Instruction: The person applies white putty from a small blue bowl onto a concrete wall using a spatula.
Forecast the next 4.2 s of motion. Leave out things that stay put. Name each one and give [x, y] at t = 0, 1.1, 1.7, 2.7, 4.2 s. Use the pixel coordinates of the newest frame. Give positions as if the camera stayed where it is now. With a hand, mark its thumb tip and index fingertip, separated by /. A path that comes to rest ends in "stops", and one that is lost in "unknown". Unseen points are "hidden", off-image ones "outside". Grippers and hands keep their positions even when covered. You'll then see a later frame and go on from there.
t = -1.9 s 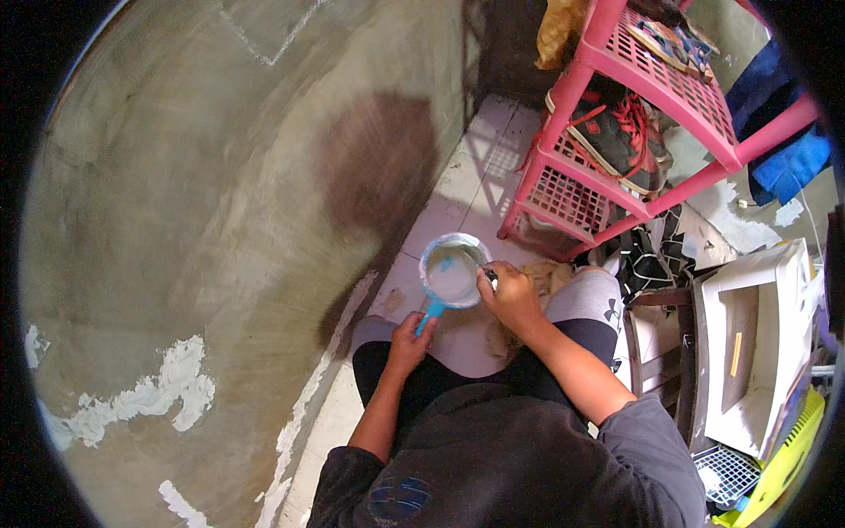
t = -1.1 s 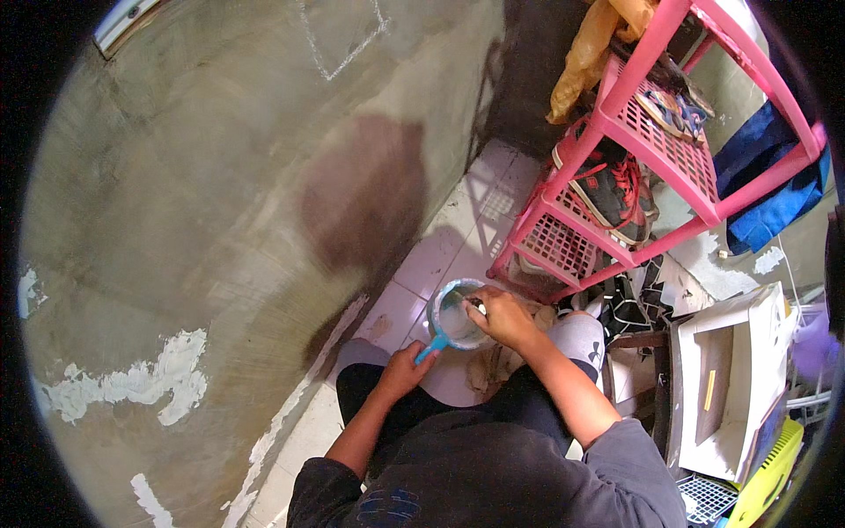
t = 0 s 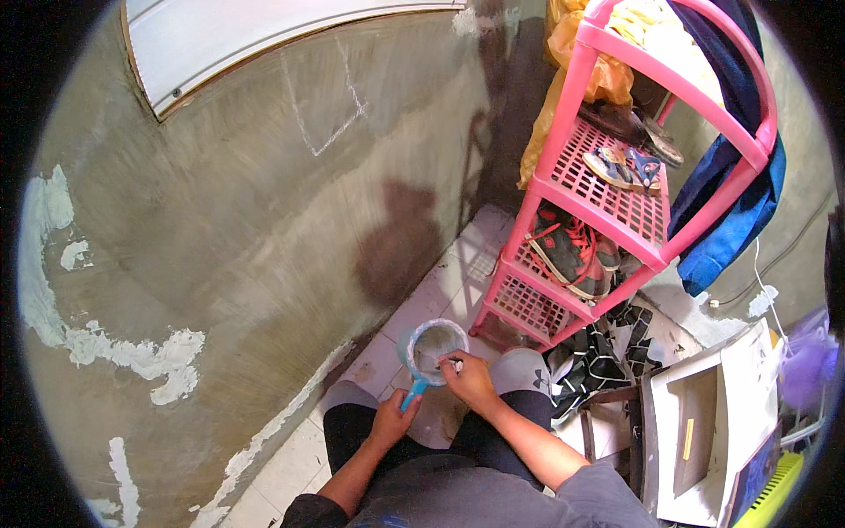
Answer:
small blue bowl with handle: [436, 352] [377, 354] [373, 339] [392, 343] [379, 332]
metal putty spatula: [449, 362] [429, 347] [408, 352] [419, 348] [404, 336]
pink plastic shoe rack: [605, 211] [605, 211] [605, 211] [602, 225] [630, 248]
left hand: [419, 399]/[407, 399] [356, 401]/[353, 413] [341, 382]/[339, 393] [365, 383]/[361, 395] [352, 366]/[349, 377]
right hand: [442, 361]/[444, 360] [476, 352]/[461, 350] [439, 357]/[438, 355] [604, 313]/[616, 306] [649, 339]/[634, 335]

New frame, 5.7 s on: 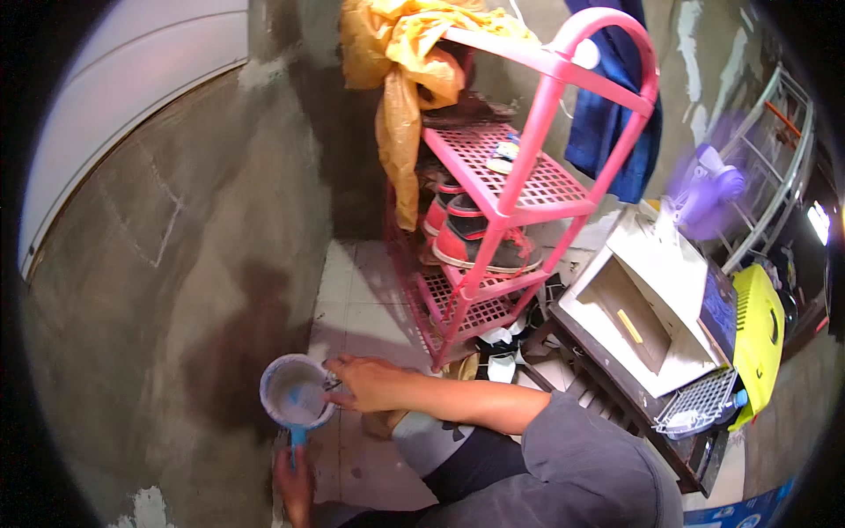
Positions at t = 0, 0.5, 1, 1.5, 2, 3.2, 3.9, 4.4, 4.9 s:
small blue bowl with handle: [298, 393] [312, 378] [331, 378] [339, 383] [332, 394] [334, 398] [329, 400] [323, 360] [314, 320]
metal putty spatula: [325, 387] [335, 369] [356, 371] [367, 375] [359, 387] [361, 387] [357, 388] [344, 355] [334, 322]
left hand: [298, 447]/[299, 456] [312, 432]/[316, 445] [324, 427]/[325, 435] [332, 431]/[333, 441] [330, 441]/[332, 451] [331, 444]/[333, 454] [329, 447]/[332, 457] [321, 411]/[321, 424] [311, 366]/[308, 377]
right hand: [328, 398]/[329, 366] [342, 363]/[350, 336] [659, 274]/[672, 267] [661, 239]/[680, 247] [662, 235]/[683, 245] [668, 255]/[683, 249] [668, 258]/[683, 247] [356, 352]/[366, 325] [339, 317]/[345, 314]

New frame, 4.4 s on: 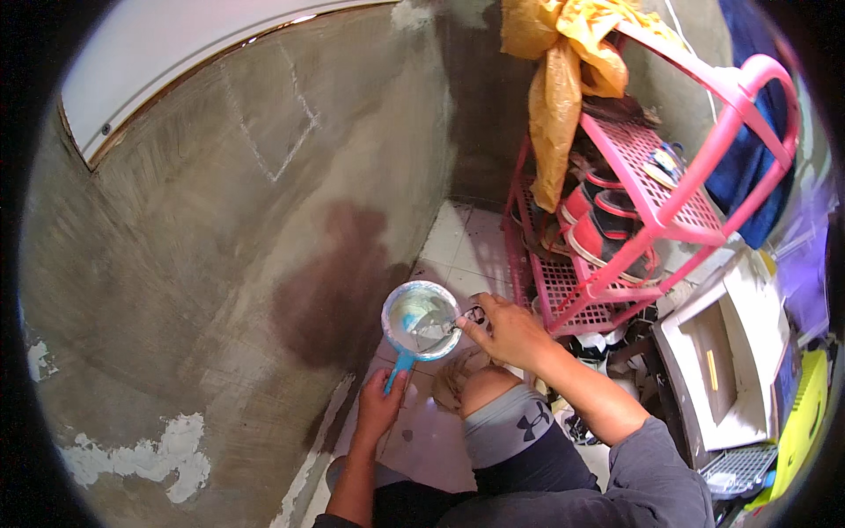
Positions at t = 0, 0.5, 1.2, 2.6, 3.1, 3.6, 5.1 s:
small blue bowl with handle: [421, 322] [419, 279] [430, 279] [432, 357] stops
metal putty spatula: [452, 325] [444, 287] [469, 142] [448, 110] [438, 109] [444, 110] [435, 102]
left hand: [404, 374]/[398, 386] [404, 324]/[397, 334] [414, 318]/[412, 332] [413, 390]/[412, 403] stops
right hand: [467, 325]/[482, 300] [451, 283]/[456, 282] [475, 162]/[468, 162] [451, 127]/[454, 120] [436, 125]/[442, 118] [440, 125]/[447, 117] [431, 117]/[436, 112]

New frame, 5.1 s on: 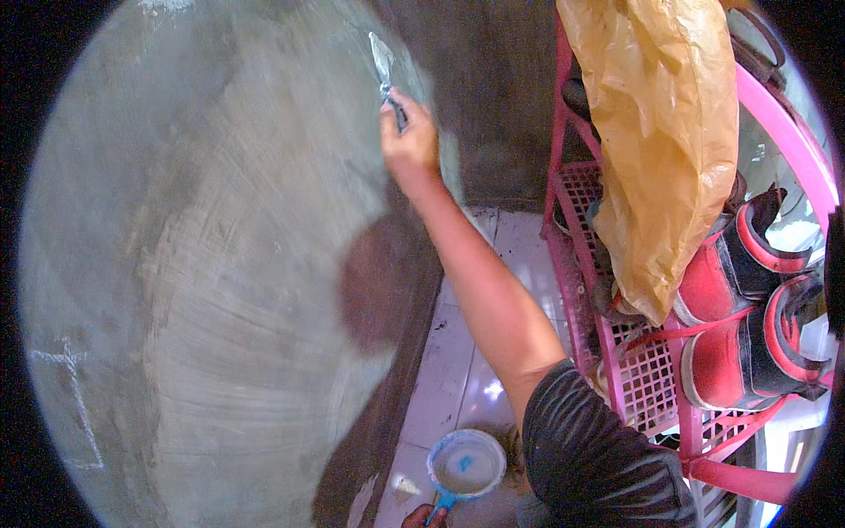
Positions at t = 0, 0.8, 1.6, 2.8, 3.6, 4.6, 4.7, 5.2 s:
metal putty spatula: [385, 82] [398, 73] [395, 81] [392, 85] [414, 82] [417, 75] [403, 82] [382, 77]
right hand: [386, 110]/[394, 97] [405, 92]/[414, 88] [400, 105]/[410, 89] [401, 101]/[404, 89] [418, 102]/[424, 90] [426, 90]/[429, 82] [413, 94]/[417, 88] [390, 89]/[396, 85]

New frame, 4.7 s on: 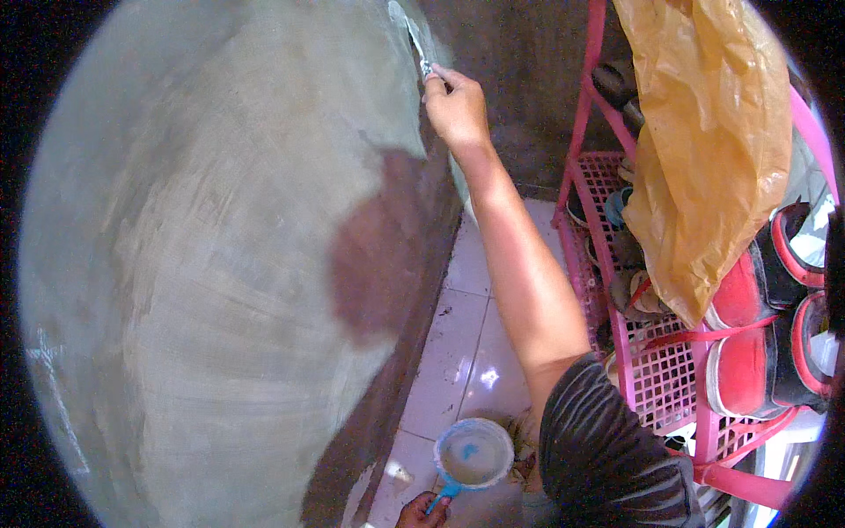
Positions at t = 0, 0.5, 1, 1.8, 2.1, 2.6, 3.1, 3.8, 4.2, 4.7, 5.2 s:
metal putty spatula: [422, 59] [401, 51] [380, 38] [415, 29] [378, 43] [397, 20] [398, 47] [423, 55] [431, 63] [422, 64] [431, 67]
right hand: [433, 72]/[436, 67] [410, 63]/[416, 61] [379, 64]/[391, 50] [408, 61]/[429, 33] [377, 89]/[386, 53] [401, 58]/[411, 29] [407, 80]/[410, 48] [434, 89]/[438, 64] [426, 88]/[442, 68] [420, 85]/[436, 69] [433, 88]/[440, 78]

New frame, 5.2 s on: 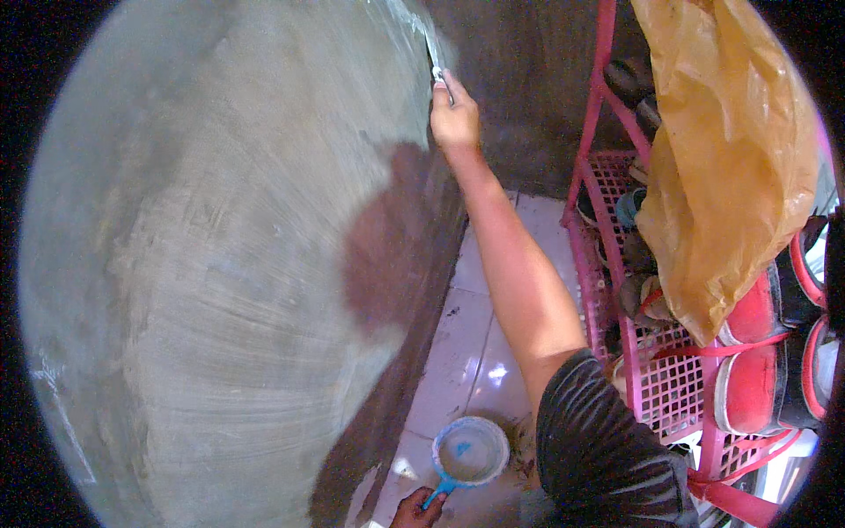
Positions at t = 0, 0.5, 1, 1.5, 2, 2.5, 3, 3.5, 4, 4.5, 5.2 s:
small blue bowl with handle: [470, 453] [469, 453] [470, 455] [466, 456] [470, 456] [454, 450] [414, 461] [379, 457] [381, 460] [357, 478] [351, 439]
metal putty spatula: [437, 63] [429, 62] [424, 59] [430, 49] [404, 32] outside hidden outside [351, 496] hidden hidden
left hand: [439, 499]/[436, 495] [439, 501]/[437, 499] [440, 502]/[436, 497] [435, 505]/[431, 502] [439, 504]/[436, 499] [431, 507]/[424, 501] outside outside outside outside [402, 522]/[403, 527]
right hand: [439, 85]/[446, 74] [442, 78]/[443, 68] [439, 71]/[439, 63] [429, 59]/[438, 51] [424, 43]/[423, 36] [419, 5]/[409, 10] unknown

